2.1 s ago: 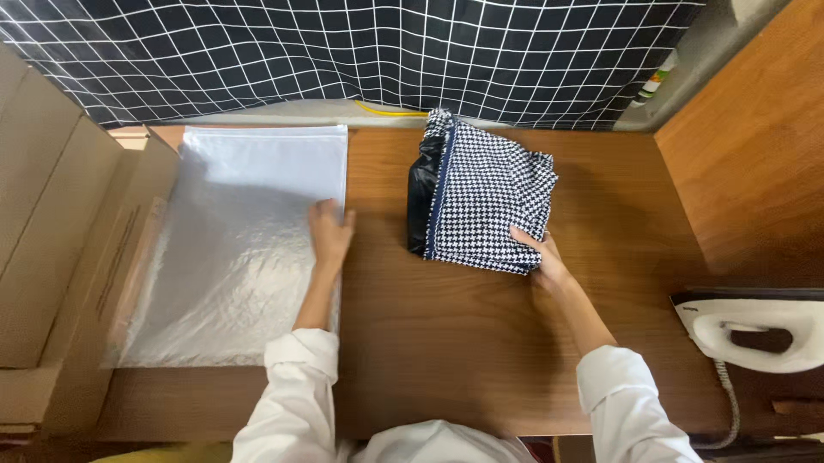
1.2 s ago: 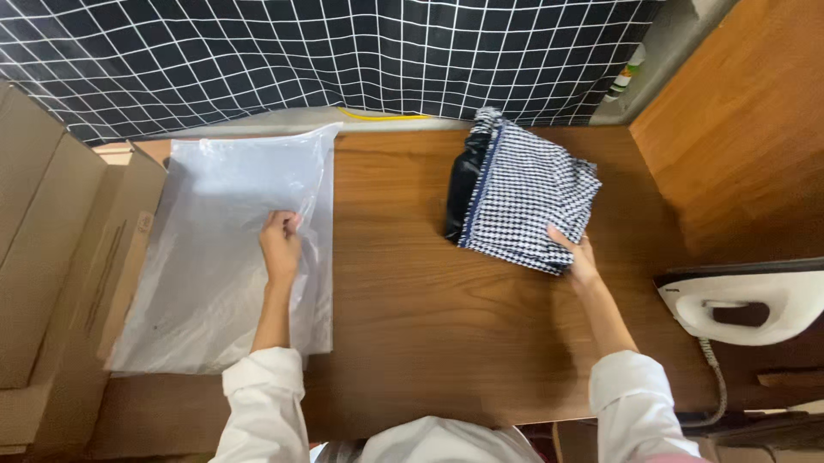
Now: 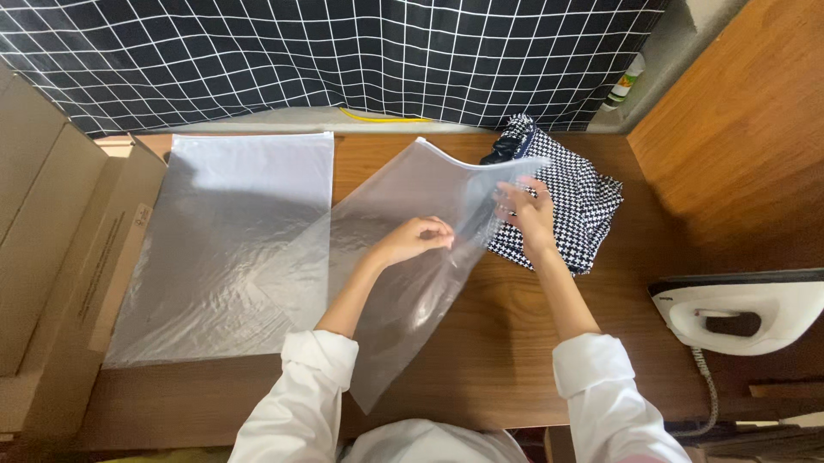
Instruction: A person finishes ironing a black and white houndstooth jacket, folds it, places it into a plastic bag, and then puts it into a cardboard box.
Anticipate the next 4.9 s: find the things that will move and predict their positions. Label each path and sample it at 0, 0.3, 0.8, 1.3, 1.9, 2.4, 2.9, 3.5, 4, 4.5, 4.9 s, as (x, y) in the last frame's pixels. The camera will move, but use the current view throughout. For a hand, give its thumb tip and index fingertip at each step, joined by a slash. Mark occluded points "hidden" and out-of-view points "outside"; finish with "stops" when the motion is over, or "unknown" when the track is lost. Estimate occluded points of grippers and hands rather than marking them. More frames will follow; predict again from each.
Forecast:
clear plastic zip bag: (393, 264) (396, 272) (433, 292) (437, 300) (455, 302) (482, 303) (432, 288) (422, 285) (436, 276) (420, 240) (352, 241)
left hand: (452, 240)/(452, 244) (464, 203)/(462, 169) (397, 203)/(389, 195) (366, 172)/(377, 165) (389, 175)/(395, 178) (430, 189)/(432, 192) (337, 163)/(340, 169) (323, 157)/(331, 167) (419, 196)/(385, 165) (409, 246)/(392, 203) (326, 227)/(305, 199)
right hand: (507, 188)/(520, 182) (478, 213)/(464, 205) (529, 212)/(516, 210) (522, 197)/(528, 164) (436, 193)/(445, 191) (428, 195)/(438, 193) (535, 194)/(545, 196) (541, 188)/(545, 185) (477, 183)/(491, 182) (506, 187)/(511, 185) (461, 227)/(469, 225)

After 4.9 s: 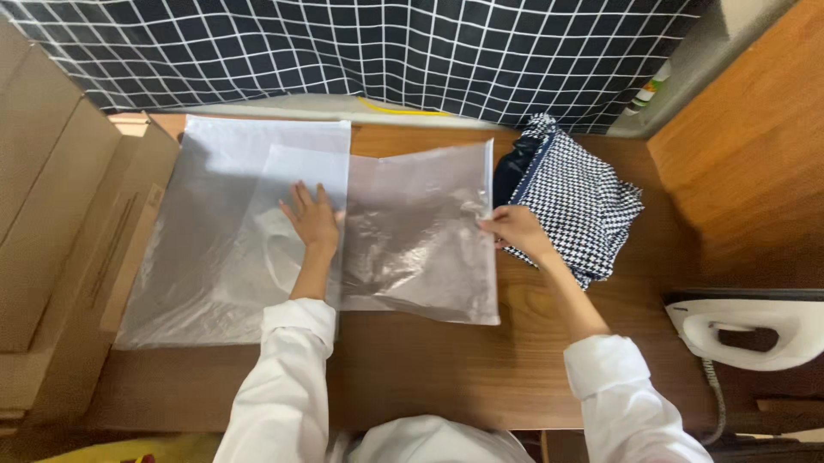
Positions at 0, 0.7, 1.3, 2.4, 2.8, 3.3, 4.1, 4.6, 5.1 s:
folded black and white houndstooth jacket: (568, 199) (568, 199) (568, 199) (564, 204) (550, 200) (537, 199) (516, 199) (502, 204) (500, 195)
clear plastic zip bag: (367, 231) (312, 223) (305, 224) (338, 216) (344, 205) (349, 197) (328, 208) (324, 217) (338, 225)
left hand: (339, 215)/(319, 186) (442, 217)/(425, 223) (369, 199)/(360, 196) (461, 235)/(446, 192) (458, 237)/(449, 197) (445, 208)/(458, 180) (447, 247)/(435, 250) (452, 250)/(440, 247) (472, 234)/(470, 229)
right hand: (480, 223)/(486, 222) (428, 241)/(431, 239) (427, 225)/(432, 231) (580, 224)/(576, 242) (553, 218)/(537, 225) (524, 216)/(513, 223) (482, 207)/(473, 220) (498, 220)/(473, 243) (504, 223)/(496, 235)

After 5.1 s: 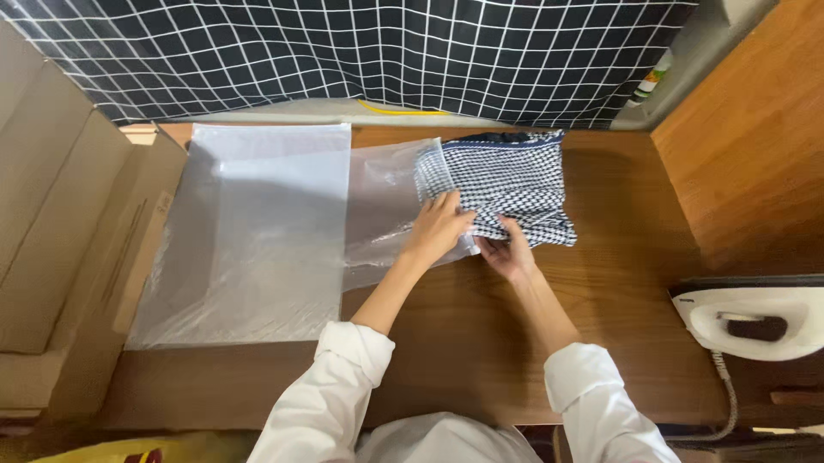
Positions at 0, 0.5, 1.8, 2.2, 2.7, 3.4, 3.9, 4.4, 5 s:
folded black and white houndstooth jacket: (497, 186) (483, 188) (495, 304) (472, 319) (478, 322) (438, 262) (442, 268) (440, 265) (457, 255)
clear plastic zip bag: (337, 221) (346, 266) (419, 222) (421, 218) (396, 207) (416, 182) (417, 187) (420, 187) (432, 184)
left hand: (470, 227)/(468, 222) (463, 190)/(453, 176) (470, 274)/(470, 278) (492, 284)/(495, 277) (494, 287)/(476, 261) (451, 231)/(432, 210) (338, 278)/(334, 269) (361, 266)/(352, 257) (375, 268)/(368, 255)
right hand: (503, 215)/(497, 228) (516, 205)/(505, 217) (555, 258)/(561, 246) (531, 280)/(533, 269) (485, 229)/(486, 226) (507, 269)/(499, 260) (432, 308)/(415, 304) (434, 344)/(397, 301) (473, 304)/(447, 287)

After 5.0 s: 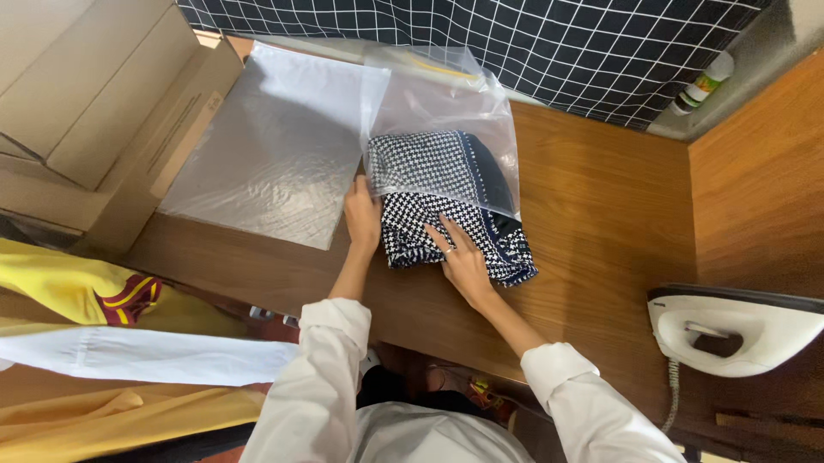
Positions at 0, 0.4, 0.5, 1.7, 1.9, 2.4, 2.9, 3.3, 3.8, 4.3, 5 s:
folded black and white houndstooth jacket: (445, 203) (445, 158) (437, 154) (423, 162) (422, 158) (414, 115) (419, 114) (421, 115) (432, 147) stops
clear plastic zip bag: (440, 134) (432, 128) (426, 127) (417, 132) (418, 131) (417, 117) (420, 123) (424, 136) (433, 171) (433, 173) (422, 175)
left hand: (371, 198)/(367, 184) (378, 203)/(376, 193) (369, 194)/(367, 189) (446, 201)/(430, 217) (438, 201)/(422, 212) (432, 140)/(412, 151) (435, 144)/(428, 168) (410, 198)/(411, 195) (332, 249)/(331, 252) (350, 258)/(355, 263) (352, 259)/(356, 274)
right hand: (449, 253)/(425, 226) (437, 196)/(422, 162) (429, 190)/(412, 158) (491, 216)/(491, 209) (490, 205)/(487, 202) (495, 191)/(494, 193) (492, 200)/(490, 203) (483, 219)/(486, 223) (513, 269)/(508, 269) (355, 268)/(350, 275) (353, 264)/(344, 279)

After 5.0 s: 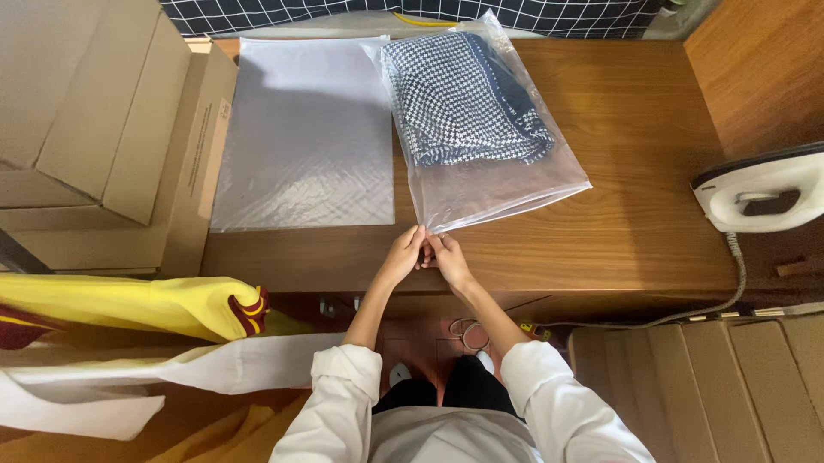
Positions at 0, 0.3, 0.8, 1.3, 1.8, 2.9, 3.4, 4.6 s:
folded black and white houndstooth jacket: (463, 103) (463, 103) (463, 103) (463, 103) (463, 103) (462, 110) (466, 114) (465, 122)
left hand: (424, 229)/(429, 242) (422, 231)/(424, 240) (420, 228)/(425, 240) (426, 228)/(432, 238) (424, 225)/(430, 235) (444, 204)/(450, 211) (424, 232)/(421, 240) (432, 186)/(427, 196)
right hand: (428, 232)/(423, 249) (424, 233)/(421, 247) (427, 236)/(421, 247) (426, 235)/(422, 244) (427, 233)/(427, 245) (511, 200)/(507, 204) (582, 200)/(576, 208) (565, 175)/(562, 178)

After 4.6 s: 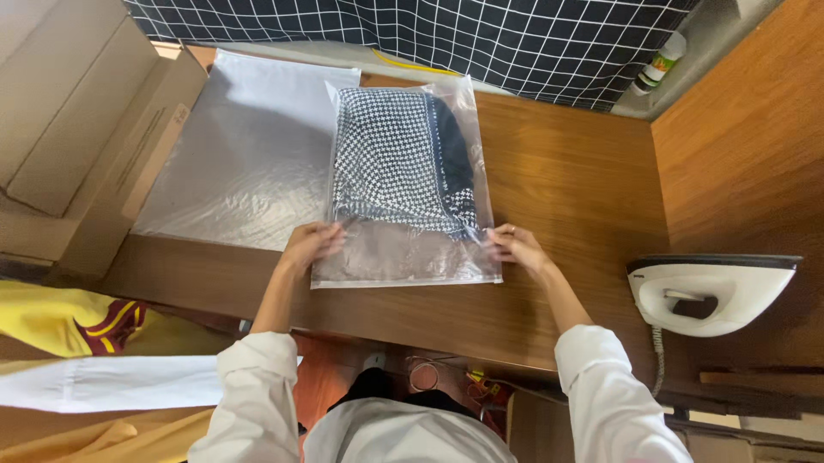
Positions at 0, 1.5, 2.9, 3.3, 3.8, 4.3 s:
folded black and white houndstooth jacket: (404, 161) (397, 157) (398, 159) (397, 160) (395, 160) (399, 136)
clear plastic zip bag: (407, 184) (397, 182) (397, 182) (394, 184) (394, 183) (395, 149)
left hand: (340, 222)/(340, 230) (304, 205)/(308, 210) (322, 192)/(323, 196) (310, 188)/(312, 185) (314, 214)/(309, 214) (307, 163)/(309, 167)
right hand: (487, 232)/(488, 234) (477, 231)/(477, 235) (471, 215)/(474, 230) (470, 216)/(472, 230) (464, 233)/(468, 237) (487, 179)/(489, 184)

